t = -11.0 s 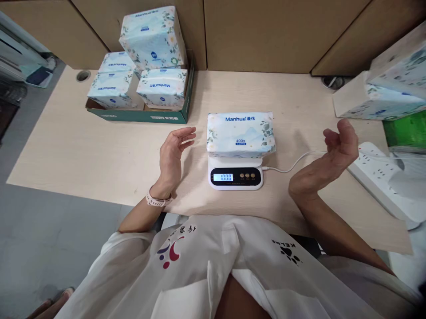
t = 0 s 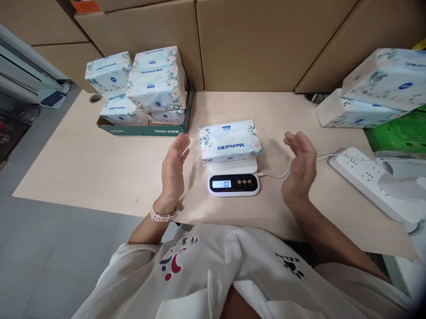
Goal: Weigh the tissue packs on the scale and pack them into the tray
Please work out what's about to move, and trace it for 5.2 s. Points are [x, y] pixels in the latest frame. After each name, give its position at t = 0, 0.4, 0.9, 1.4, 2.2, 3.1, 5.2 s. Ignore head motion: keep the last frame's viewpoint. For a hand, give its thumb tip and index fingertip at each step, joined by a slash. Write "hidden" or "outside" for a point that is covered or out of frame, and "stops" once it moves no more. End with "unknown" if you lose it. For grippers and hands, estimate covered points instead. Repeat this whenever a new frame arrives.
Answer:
floral Manhua tissue pack: [229, 141] [229, 141] [229, 141] [229, 141] [229, 141] [206, 140] [102, 94]
floral Manhua tissue pack: [388, 79] [388, 79] [388, 79] [388, 79] [388, 79] [388, 79] [361, 63]
left hand: [174, 145]/[185, 134] [169, 147]/[181, 141] [172, 148]/[186, 146] [172, 148]/[185, 147] [172, 149]/[185, 147] [179, 149]/[192, 141] unknown
right hand: [294, 156]/[292, 131] [305, 156]/[294, 136] [306, 158]/[291, 139] [312, 159]/[291, 142] [307, 158]/[285, 145] [226, 160]/[230, 127] outside/[392, 45]

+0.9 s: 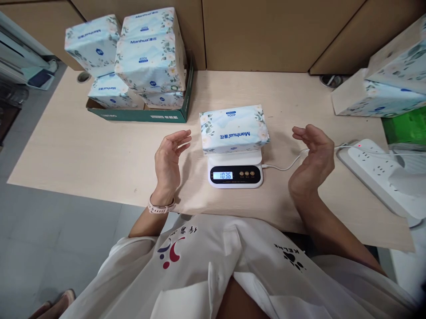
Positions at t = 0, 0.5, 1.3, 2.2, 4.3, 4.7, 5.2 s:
floral Manhua tissue pack: [234, 129] [234, 129] [234, 129] [208, 128] [85, 70] stops
floral Manhua tissue pack: [401, 58] [401, 58] [401, 58] [401, 58] [401, 32] [243, 124] [241, 130]
left hand: [169, 136]/[185, 134] [169, 137]/[184, 135] [169, 138]/[184, 136] [177, 138]/[191, 128] unknown
right hand: [319, 150]/[304, 128] [326, 151]/[303, 131] [321, 150]/[296, 134] [229, 150]/[235, 113] outside [272, 135]/[270, 110] [306, 157]/[311, 124]

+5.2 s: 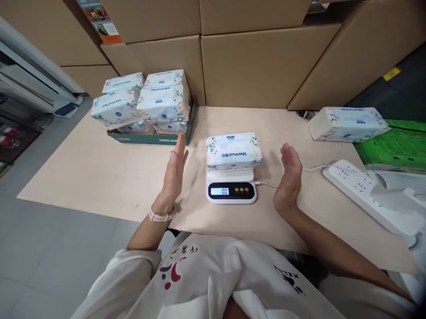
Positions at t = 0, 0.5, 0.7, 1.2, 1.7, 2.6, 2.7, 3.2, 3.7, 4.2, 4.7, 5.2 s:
floral Manhua tissue pack: [233, 150] [233, 150] [233, 150] [233, 150] [233, 150] [233, 150] [233, 150] [233, 150] [233, 150] [225, 147] [125, 88] [149, 68]
left hand: [171, 151]/[185, 131] [167, 154]/[187, 137] [167, 153]/[188, 137] [167, 154]/[190, 138] [167, 154]/[191, 139] [168, 155]/[192, 140] [168, 155]/[192, 140] [173, 156]/[195, 141] [187, 166]/[195, 144] [204, 170]/[199, 139] [103, 107]/[76, 75] [116, 54]/[122, 57]
right hand: [288, 173]/[289, 146] [298, 178]/[304, 148] [298, 179]/[304, 148] [301, 180]/[302, 148] [302, 180]/[302, 148] [300, 180]/[299, 149] [299, 180]/[299, 149] [285, 178]/[285, 148] [274, 177]/[276, 146] [244, 172]/[242, 144] [149, 121]/[161, 68] [157, 58]/[161, 55]

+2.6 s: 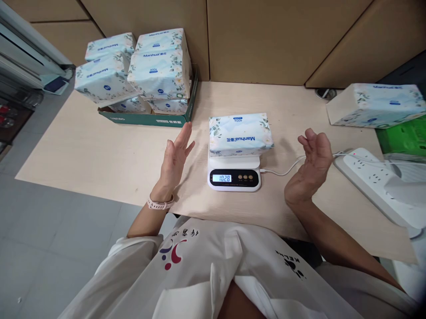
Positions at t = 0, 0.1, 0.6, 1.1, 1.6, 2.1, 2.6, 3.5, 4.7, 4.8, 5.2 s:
floral Manhua tissue pack: [240, 134] [240, 134] [240, 134] [240, 134] [231, 130] [108, 46] [140, 24] [139, 18] stops
floral Manhua tissue pack: [376, 105] [376, 105] [376, 105] [376, 105] [376, 105] [376, 105] [376, 105] [312, 96] [238, 136] stops
left hand: [165, 138]/[192, 121] [165, 138]/[192, 121] [170, 140]/[196, 122] [187, 151]/[196, 126] [206, 156]/[201, 119] [73, 69]/[33, 22] outside/[101, 6] [257, 77]/[255, 79] [200, 152]/[221, 134] [195, 145]/[213, 131] [176, 133]/[186, 123]
right hand: [314, 170]/[319, 134] [313, 170]/[318, 134] [296, 168]/[301, 133] [284, 166]/[290, 131] [250, 159]/[250, 127] [138, 92]/[150, 13] [146, 2]/[152, 1] [347, 79]/[344, 83] [274, 139]/[261, 121] [273, 142]/[262, 124] [290, 172]/[305, 139]

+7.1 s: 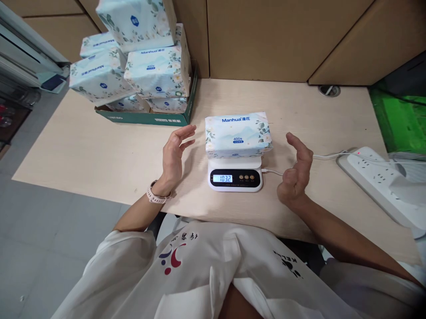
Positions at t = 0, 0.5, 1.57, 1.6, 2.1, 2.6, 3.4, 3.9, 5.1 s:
floral Manhua tissue pack: [99, 76] [99, 76] [99, 76] [99, 76] [99, 76] [113, 87] [197, 132] [238, 137] [240, 136]
floral Manhua tissue pack: [238, 135] [235, 136] [140, 42] [140, 43] [136, 45] [141, 42] stops
left hand: [177, 135]/[192, 129] [211, 167]/[213, 131] [133, 58]/[95, 21] [133, 60]/[93, 21] [113, 58]/[66, 25] [80, 74]/[88, 80] [150, 163]/[152, 117] [215, 153]/[209, 121] [183, 133]/[196, 124]
right hand: [285, 172]/[293, 139] [252, 167]/[259, 134] [160, 55]/[160, 1] [160, 56]/[161, 1] [145, 69]/[143, 19] [100, 102]/[117, 80] [231, 159]/[229, 120] [270, 150]/[263, 129] [293, 162]/[289, 136]

